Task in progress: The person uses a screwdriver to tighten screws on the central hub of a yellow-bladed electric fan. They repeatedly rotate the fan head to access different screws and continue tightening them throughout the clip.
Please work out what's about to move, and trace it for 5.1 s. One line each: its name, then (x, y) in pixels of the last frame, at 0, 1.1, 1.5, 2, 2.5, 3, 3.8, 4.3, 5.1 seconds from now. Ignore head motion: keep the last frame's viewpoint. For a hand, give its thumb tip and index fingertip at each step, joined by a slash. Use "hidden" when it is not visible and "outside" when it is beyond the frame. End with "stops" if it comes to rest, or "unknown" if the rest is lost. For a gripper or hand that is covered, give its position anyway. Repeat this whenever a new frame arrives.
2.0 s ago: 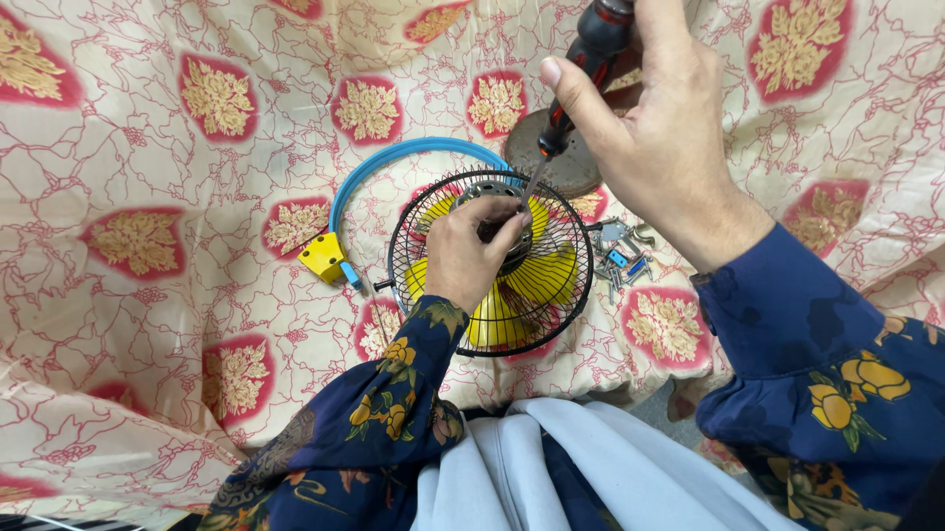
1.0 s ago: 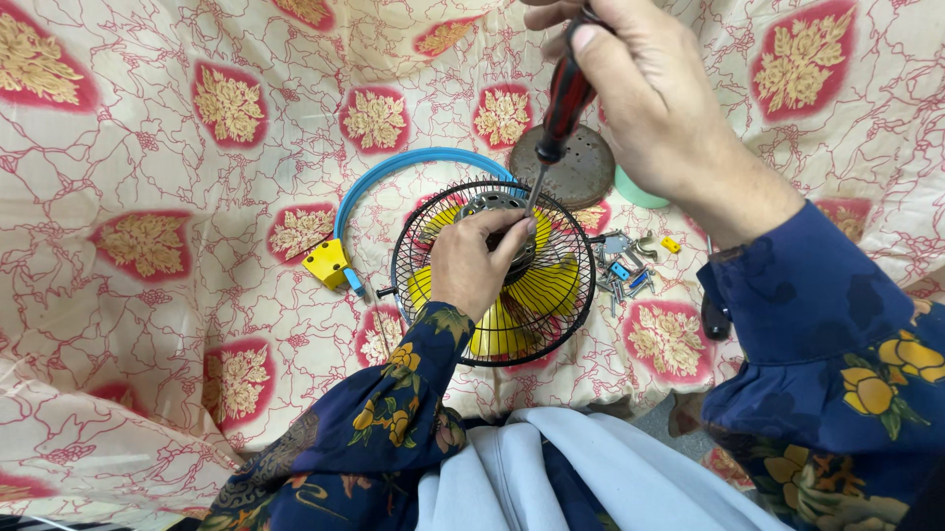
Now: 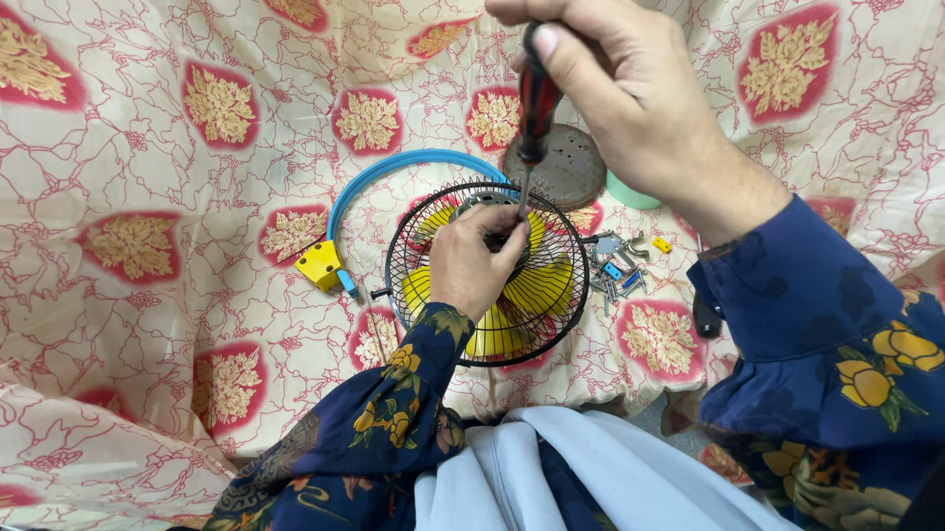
red and black screwdriver: (534, 124) (541, 117) (536, 115) (544, 130) (542, 110) (551, 116) (551, 108) (553, 113) (562, 129)
right hand: (523, 51)/(512, 46) (560, 26)/(525, 11) (562, 39)/(520, 18) (530, 84)/(516, 66) (509, 104)/(510, 85) (542, 99)/(510, 71) (521, 80)/(526, 58) (567, 61)/(543, 18) (535, 79)/(545, 57)

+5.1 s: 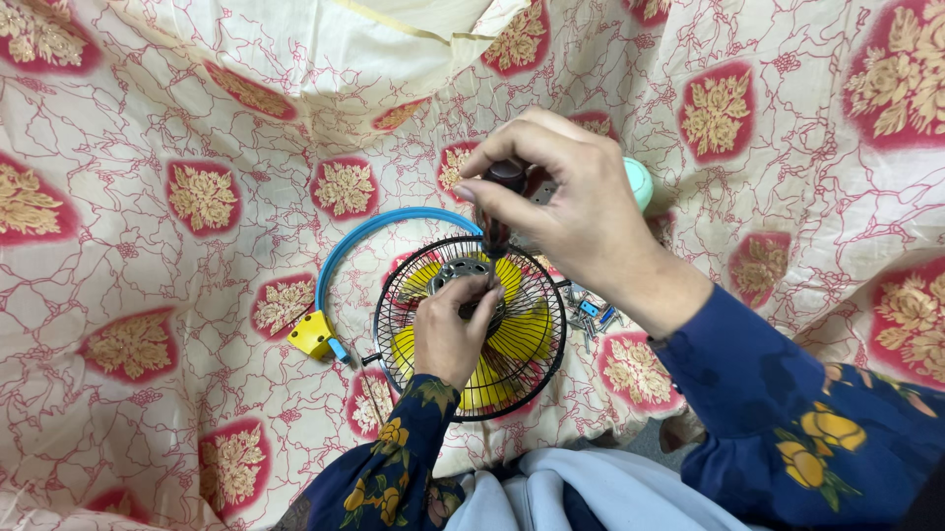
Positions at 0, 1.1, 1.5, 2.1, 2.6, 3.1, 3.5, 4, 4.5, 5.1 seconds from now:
right hand: (467, 189)/(474, 168) (491, 203)/(508, 172) (501, 192)/(478, 175) (515, 201)/(479, 166) (492, 198)/(464, 160) (483, 198)/(491, 174) (480, 201)/(506, 156) (515, 191)/(488, 170) (526, 197)/(488, 168) (485, 216)/(498, 184)

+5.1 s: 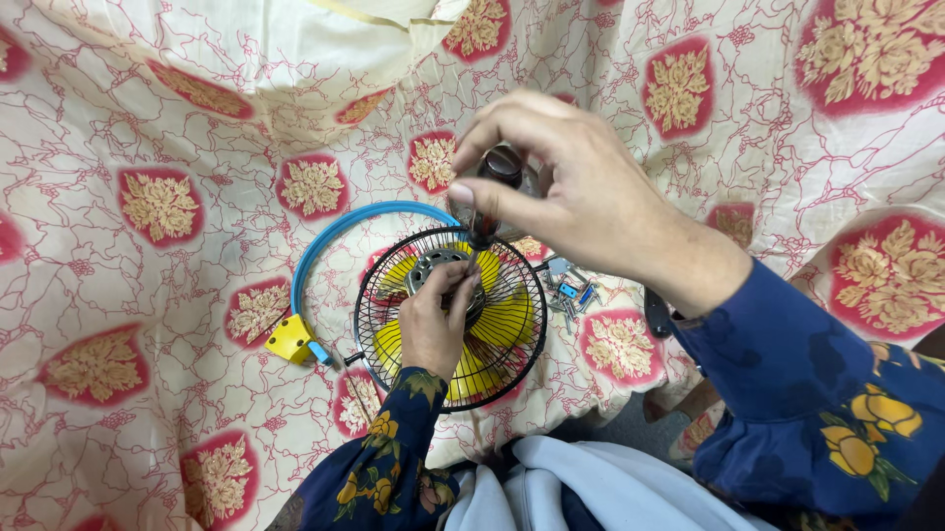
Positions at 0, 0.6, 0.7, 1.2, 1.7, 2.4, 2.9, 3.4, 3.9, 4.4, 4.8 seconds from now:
right hand: (459, 197)/(469, 164) (462, 193)/(467, 162) (492, 187)/(462, 160) (469, 178)/(476, 143) (473, 167)/(459, 144) (460, 176)/(447, 143) (456, 182)/(485, 142) (477, 159)/(448, 151) (449, 172)/(447, 154) (471, 184)/(475, 163) (482, 169)/(446, 152)

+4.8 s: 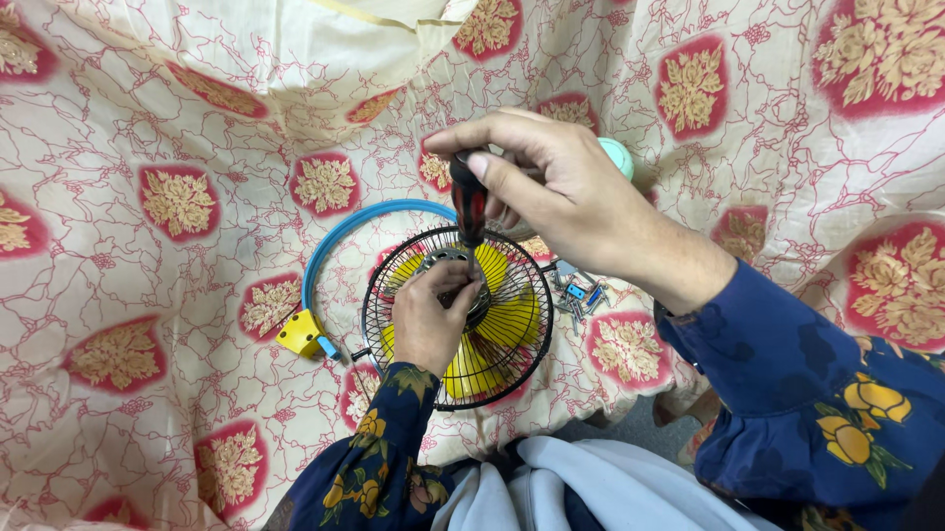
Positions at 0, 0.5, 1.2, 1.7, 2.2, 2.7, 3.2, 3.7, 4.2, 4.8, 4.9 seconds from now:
right hand: (476, 167)/(442, 150) (460, 189)/(465, 170) (463, 192)/(455, 168) (452, 184)/(471, 161) (443, 187)/(452, 161) (453, 181)/(440, 152) (480, 200)/(456, 178) (471, 192)/(447, 164) (482, 185)/(465, 157) (450, 157)/(478, 144) (443, 163)/(466, 157)

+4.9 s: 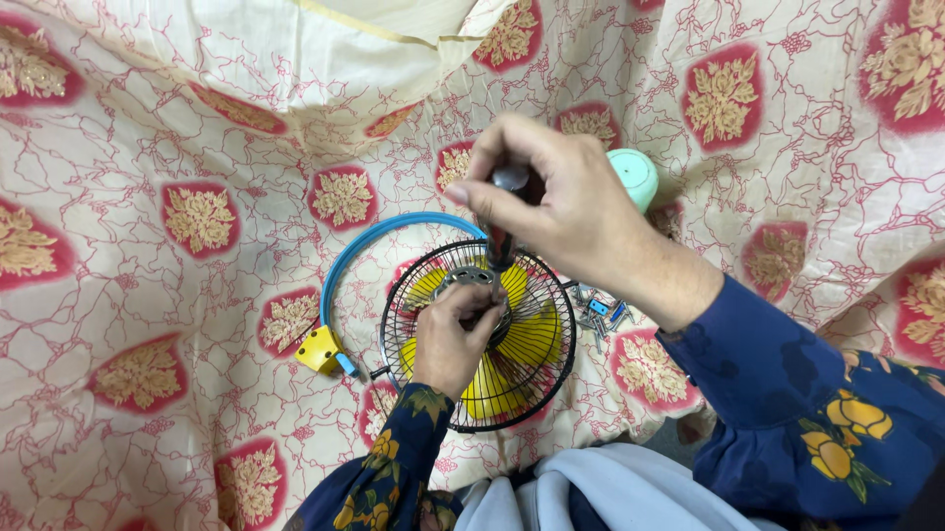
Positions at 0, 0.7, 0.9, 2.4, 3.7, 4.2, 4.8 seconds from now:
red and black screwdriver: (503, 232) (491, 220) (471, 222) (468, 225) (457, 225) stops
right hand: (461, 194)/(485, 186) (443, 194)/(465, 184) (462, 187)/(435, 178) (453, 169)/(433, 174) (438, 181)/(413, 166) (429, 199)/(427, 173) (444, 161)/(428, 162)

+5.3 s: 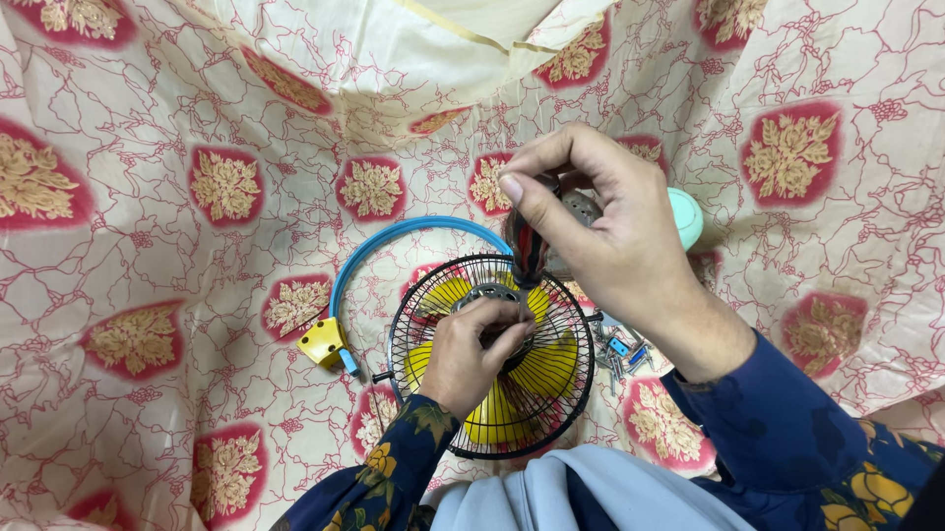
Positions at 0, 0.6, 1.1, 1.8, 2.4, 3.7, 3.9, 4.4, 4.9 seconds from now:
red and black screwdriver: (530, 246) (514, 247) (531, 236) (525, 231) (541, 258) (542, 289) (550, 285) (551, 295) (563, 287)
right hand: (511, 183)/(512, 176) (496, 201)/(487, 181) (504, 175)/(513, 177) (496, 195)/(522, 162) (532, 220)/(523, 184) (541, 243)/(524, 217) (524, 244)/(563, 225) (563, 269)/(539, 231) (540, 262)/(546, 232)

